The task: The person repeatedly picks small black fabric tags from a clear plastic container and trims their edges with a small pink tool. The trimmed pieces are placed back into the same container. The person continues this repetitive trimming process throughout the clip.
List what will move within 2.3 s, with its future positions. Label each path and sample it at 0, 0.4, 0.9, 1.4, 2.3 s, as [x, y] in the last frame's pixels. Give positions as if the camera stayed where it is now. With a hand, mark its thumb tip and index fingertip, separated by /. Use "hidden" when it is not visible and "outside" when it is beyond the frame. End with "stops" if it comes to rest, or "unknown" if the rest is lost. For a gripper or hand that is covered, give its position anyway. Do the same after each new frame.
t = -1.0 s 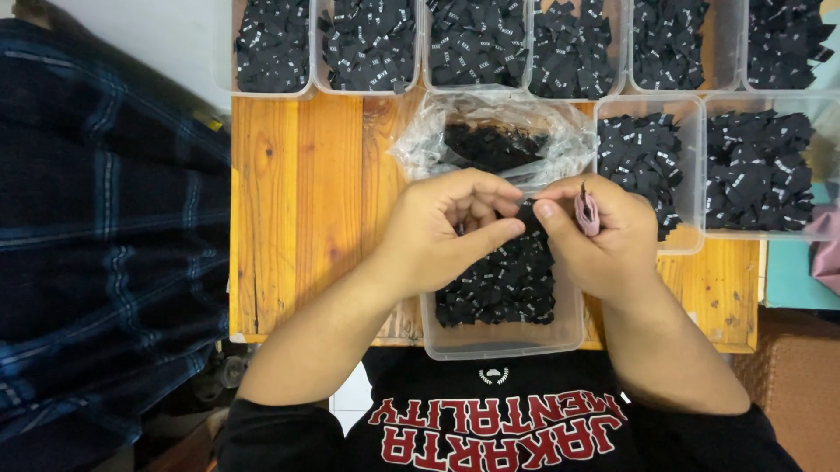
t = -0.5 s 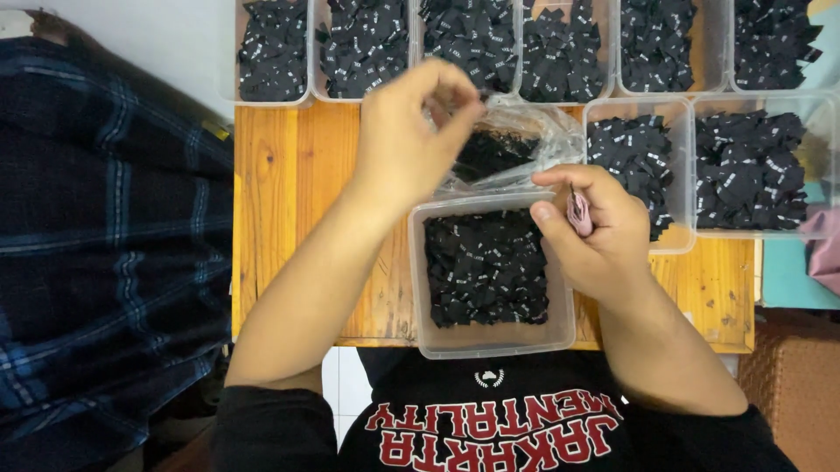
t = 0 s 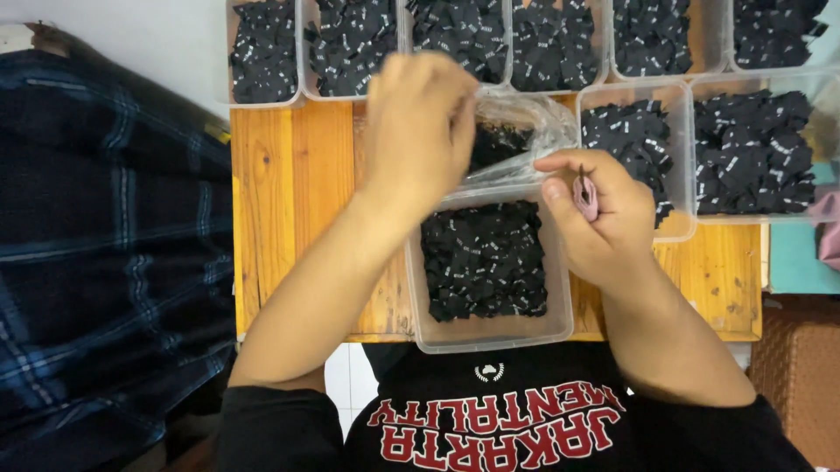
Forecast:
small pink thread snips: [585, 195] [577, 200] [575, 210] [565, 212] [551, 220]
left hand: [465, 100]/[471, 103] [463, 240]/[462, 249] [458, 242]/[459, 245] [472, 248]/[486, 200] [487, 244]/[489, 173]
right hand: [552, 181]/[543, 168] [542, 184]/[533, 170] [535, 193]/[530, 176] [522, 208]/[517, 187] [508, 226]/[503, 216]

